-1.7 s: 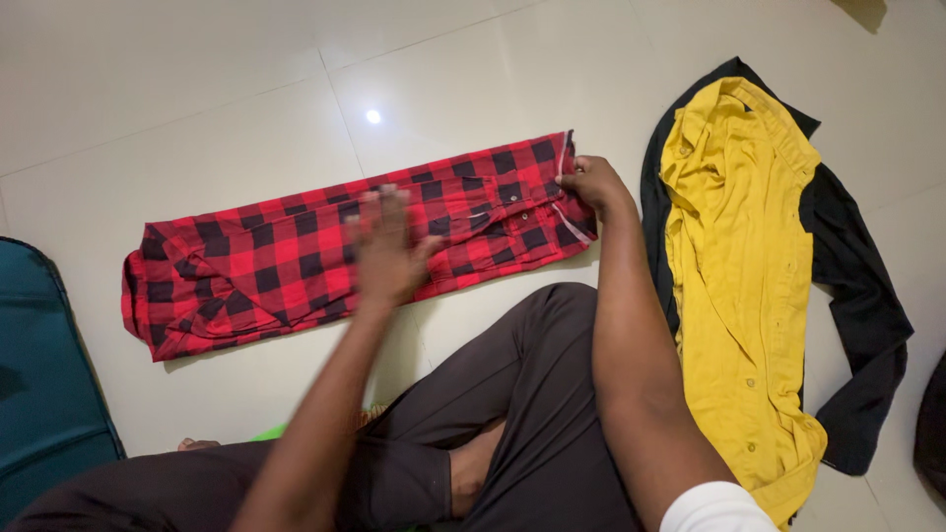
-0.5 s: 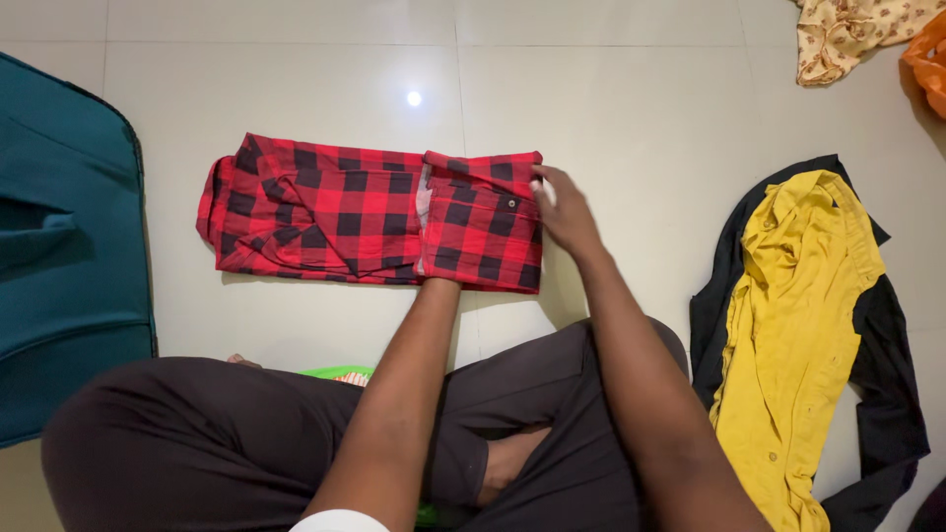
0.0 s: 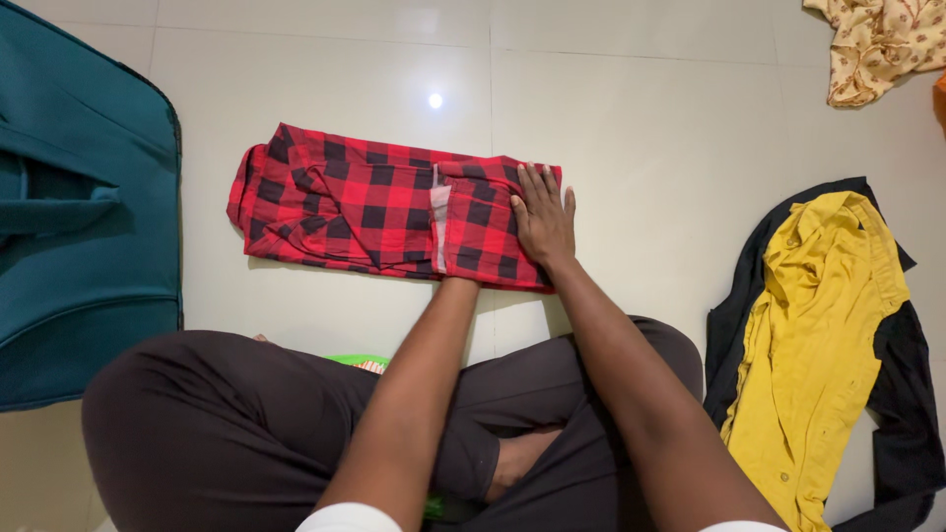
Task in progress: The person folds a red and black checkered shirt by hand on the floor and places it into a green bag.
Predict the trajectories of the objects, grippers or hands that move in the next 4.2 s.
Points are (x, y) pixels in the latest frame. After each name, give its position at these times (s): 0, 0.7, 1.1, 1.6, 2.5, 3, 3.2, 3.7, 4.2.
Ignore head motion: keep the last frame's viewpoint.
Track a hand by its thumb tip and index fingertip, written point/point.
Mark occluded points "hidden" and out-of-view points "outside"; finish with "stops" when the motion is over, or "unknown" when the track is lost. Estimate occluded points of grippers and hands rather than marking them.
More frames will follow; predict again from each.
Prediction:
red and black checkered shirt: (399, 210) (397, 217) (402, 243) (410, 244) (414, 241) (412, 237) stops
left hand: (452, 196)/(499, 185) (441, 221)/(441, 209) (442, 217)/(441, 232) (450, 212)/(436, 212) (442, 224)/(438, 224) (456, 227)/(437, 240) (450, 232)/(436, 244) (446, 235)/(435, 242) (431, 217)/(418, 207)
right hand: (515, 199)/(524, 168) (485, 230)/(501, 189) (483, 305)/(490, 285) (535, 195)/(538, 187) (473, 230)/(469, 222) (523, 185)/(521, 183) (545, 196)/(547, 192) (518, 190)/(522, 180) (537, 203)/(561, 200)

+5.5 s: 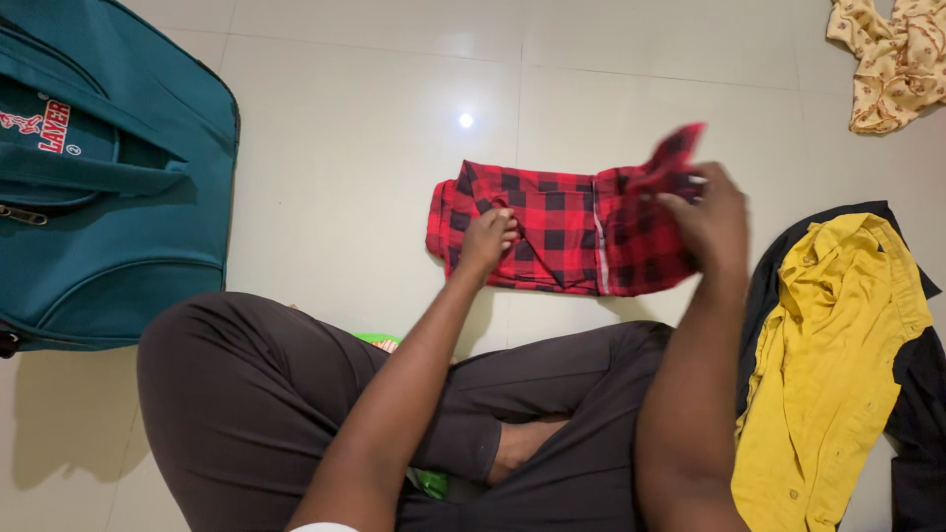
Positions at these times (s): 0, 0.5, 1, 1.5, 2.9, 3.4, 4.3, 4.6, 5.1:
red and black checkered shirt: (565, 228) (511, 225) (504, 211) (510, 223) (482, 242) (483, 238) (493, 241) stops
left hand: (504, 213)/(512, 214) (440, 206)/(492, 209) (461, 228)/(486, 214) (476, 243)/(458, 253) (440, 209)/(419, 202) (436, 181)/(426, 185) (444, 247)/(425, 244) (445, 247)/(433, 250) (441, 238)/(428, 243)
right hand: (660, 199)/(683, 174) (544, 190)/(547, 189) (564, 195)/(589, 185) (562, 211)/(577, 202) (514, 270)/(512, 266) (538, 190)/(547, 181) (551, 257)/(565, 249) (554, 250)/(558, 249) (554, 249)/(560, 250)

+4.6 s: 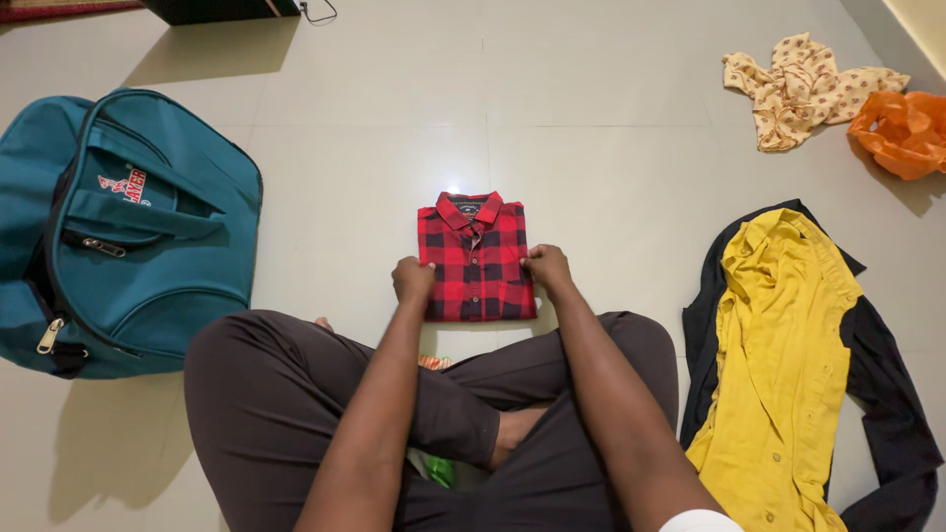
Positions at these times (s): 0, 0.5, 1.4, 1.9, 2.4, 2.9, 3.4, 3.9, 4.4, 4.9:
red and black checkered shirt: (475, 260) (476, 256) (477, 257) (482, 257) (476, 242) (475, 245) (475, 247) (478, 245) (484, 244) (528, 233)
teal green duffel bag: (126, 233) (126, 233) (126, 233) (126, 233) (126, 233) (126, 233) (144, 224) (174, 204) (202, 191) (333, 208)
left hand: (434, 265)/(423, 269) (429, 258)/(419, 264) (431, 259)/(410, 267) (451, 275)/(438, 275) (487, 310)/(484, 296) (475, 304)/(471, 288) (175, 237)/(110, 219) (158, 217)/(100, 212) (202, 186)/(194, 198) (402, 187)/(391, 197)
right hand: (523, 260)/(526, 260) (522, 257)/(527, 259) (533, 253)/(536, 254) (519, 262)/(529, 253) (474, 260)/(493, 256) (479, 268)/(487, 257) (480, 266)/(492, 259) (484, 266)/(500, 262) (489, 262)/(501, 256) (525, 252)/(538, 245)

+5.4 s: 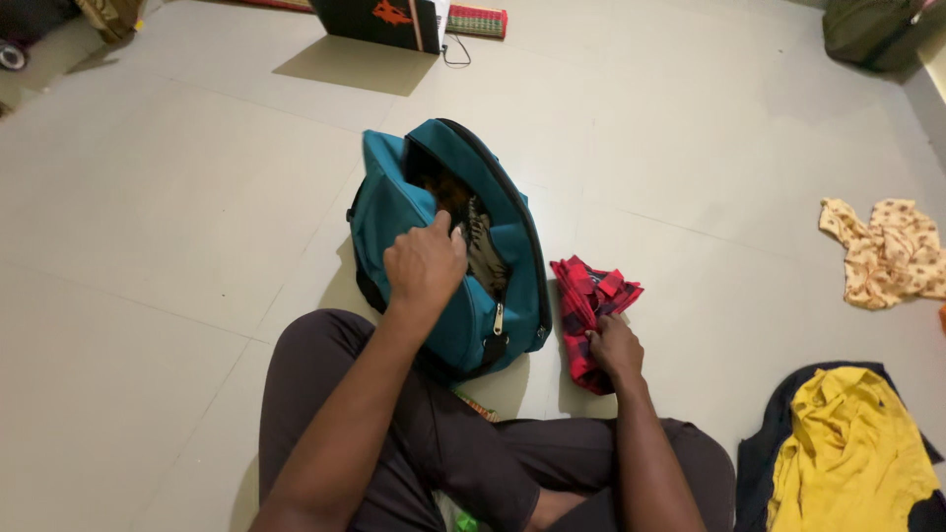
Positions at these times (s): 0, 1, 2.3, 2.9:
red and black checkered shirt: (593, 316) (451, 233) (463, 210) (466, 222)
teal green duffel bag: (448, 248) (463, 253) stops
left hand: (461, 233)/(443, 231) (395, 208)/(383, 196) (413, 207)/(403, 204) (473, 255)/(422, 203)
right hand: (588, 331)/(600, 332) (483, 255)/(495, 247) (455, 218)/(469, 195) (552, 328)/(569, 298)

